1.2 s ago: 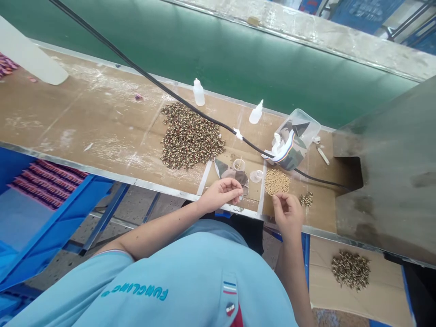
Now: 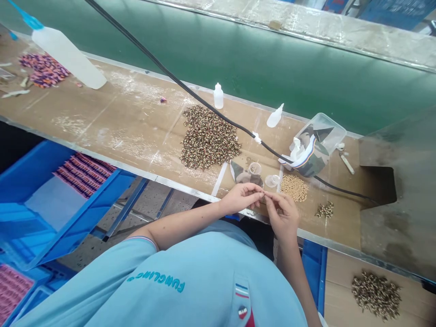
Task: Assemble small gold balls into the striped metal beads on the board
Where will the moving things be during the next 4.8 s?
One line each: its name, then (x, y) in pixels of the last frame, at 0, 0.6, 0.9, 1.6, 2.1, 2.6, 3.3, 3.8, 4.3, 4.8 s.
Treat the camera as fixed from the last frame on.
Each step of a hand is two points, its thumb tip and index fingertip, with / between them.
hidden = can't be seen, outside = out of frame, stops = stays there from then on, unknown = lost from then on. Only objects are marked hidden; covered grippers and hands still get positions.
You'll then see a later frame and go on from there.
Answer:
left hand: (268, 195)/(264, 196) (268, 197)/(265, 198) (266, 198)/(265, 200) (262, 198)/(264, 201) (261, 201)/(265, 204) (259, 202)/(265, 203) (260, 199)/(265, 202) stops
right hand: (267, 198)/(264, 194) (267, 200)/(264, 198) (267, 199)/(263, 199) (269, 199)/(266, 201) (269, 202)/(266, 204) (268, 203)/(266, 204) (268, 200)/(266, 202) (268, 200)/(266, 202) (269, 199)/(267, 202) (281, 191)/(279, 193)

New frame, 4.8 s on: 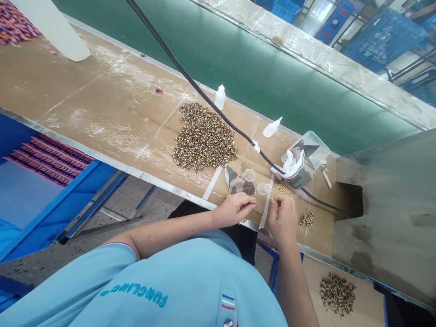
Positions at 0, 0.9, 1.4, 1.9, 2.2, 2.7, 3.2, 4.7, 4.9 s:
left hand: (254, 206)/(256, 208) (253, 206)/(256, 209) (253, 207)/(256, 209) (253, 207)/(256, 208) (258, 205)/(253, 203) stops
right hand: (273, 200)/(271, 202) (272, 187)/(272, 192) (271, 187)/(272, 193) (273, 187)/(273, 193) (278, 193)/(276, 196) (264, 205)/(262, 207) (258, 203)/(256, 206) (255, 213)/(252, 202) (256, 212)/(254, 203)

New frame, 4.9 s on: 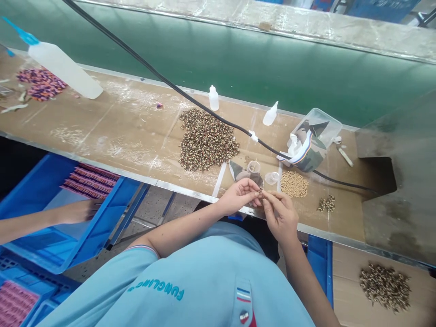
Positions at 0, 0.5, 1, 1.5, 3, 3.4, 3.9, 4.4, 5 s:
striped metal bead: (261, 192) (262, 199) (262, 200) (247, 188) (316, 152) (316, 155) (317, 155) (314, 161) (319, 159)
white cloth scrap: (300, 147) (300, 147) (300, 147) (300, 147) (304, 145) (311, 152) (307, 152) (308, 155) (309, 157)
left hand: (263, 194)/(257, 191) (263, 200)/(259, 199) (262, 201)/(260, 202) (244, 189)/(247, 189) (312, 157)/(315, 160) (311, 157)/(315, 159) (314, 157)/(316, 160) (312, 166)/(306, 173) (312, 163)/(316, 168)
right hand: (265, 201)/(261, 193) (267, 204)/(263, 201) (267, 205)/(264, 201) (272, 197)/(270, 193) (322, 156)/(310, 151) (331, 157)/(325, 152) (318, 161)/(316, 157) (315, 164)/(314, 161) (318, 164)/(317, 163)

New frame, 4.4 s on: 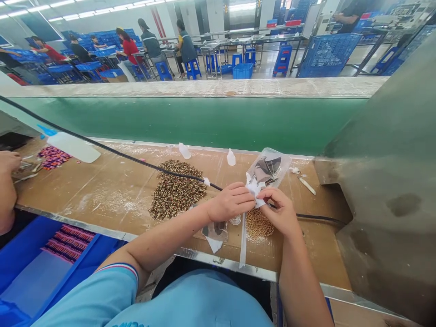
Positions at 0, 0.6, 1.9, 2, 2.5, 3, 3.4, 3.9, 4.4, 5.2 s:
striped metal bead: (255, 200) (256, 198) (218, 238) (209, 245) (197, 255) (215, 266) (233, 265) (288, 238) hidden hidden
white cloth scrap: (257, 193) (257, 195) (261, 182) stops
left hand: (252, 205)/(253, 211) (251, 202)/(256, 207) (213, 243)/(216, 232) (206, 250)/(210, 238) (191, 261)/(198, 249) (214, 274)/(214, 263) (234, 266)/(233, 259) (227, 251)/(226, 250) (225, 252)/(226, 251) (223, 256)/(225, 256)

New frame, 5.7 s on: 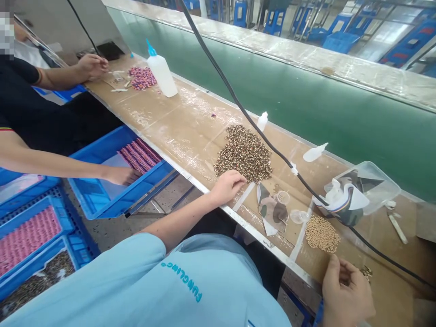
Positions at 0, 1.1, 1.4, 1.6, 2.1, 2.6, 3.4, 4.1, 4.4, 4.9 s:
thin applicator stick: hidden (286, 194) (284, 193) (283, 192) (286, 195) (285, 195) (282, 202) (287, 205) (288, 202) (281, 207)
striped metal bead: hidden hidden hidden hidden (249, 177) (249, 178) (271, 200) (272, 204) stops
left hand: (245, 182)/(248, 185) (247, 182)/(247, 183) (243, 177)/(248, 178) (245, 178)/(249, 178) (247, 180)/(250, 179) (247, 180)/(251, 179) (272, 201)/(270, 200) (274, 206)/(269, 204) stops
right hand: (331, 253)/(331, 258) (291, 191)/(293, 192) (290, 190)/(288, 192) (287, 189)/(289, 190) (290, 195)/(291, 198) (289, 194)/(292, 198) (286, 199)/(286, 202) (297, 200)/(295, 206) (303, 205)/(300, 209) (292, 210)/(290, 214)

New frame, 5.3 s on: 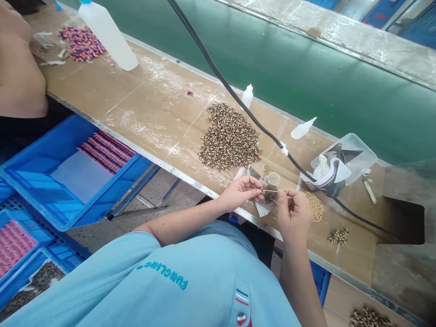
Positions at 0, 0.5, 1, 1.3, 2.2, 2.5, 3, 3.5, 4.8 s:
thin applicator stick: (272, 191) (271, 192) (273, 193) (272, 193) (275, 200) (282, 220) (282, 220) (282, 220) hidden
striped metal bead: (263, 189) (263, 190) (264, 190) (263, 190) (265, 192) (267, 195) (279, 213) (279, 209) (279, 209)
small gold ball: hidden hidden hidden hidden hidden hidden (303, 220) (298, 218) (280, 211)
left hand: (265, 191)/(259, 188) (265, 191)/(258, 189) (266, 192)/(258, 190) (266, 192)/(258, 189) (266, 194)/(259, 190) (270, 198)/(261, 193) (284, 216)/(274, 210) (285, 213)/(274, 207) (282, 212)/(276, 206)
right hand: (282, 192)/(278, 196) (278, 196)/(275, 198) (282, 197)/(279, 198) (280, 196)/(278, 198) (283, 199)/(281, 197) (308, 227)/(305, 228) (304, 223)/(300, 222) (298, 221)/(295, 222) (284, 214)/(280, 212)

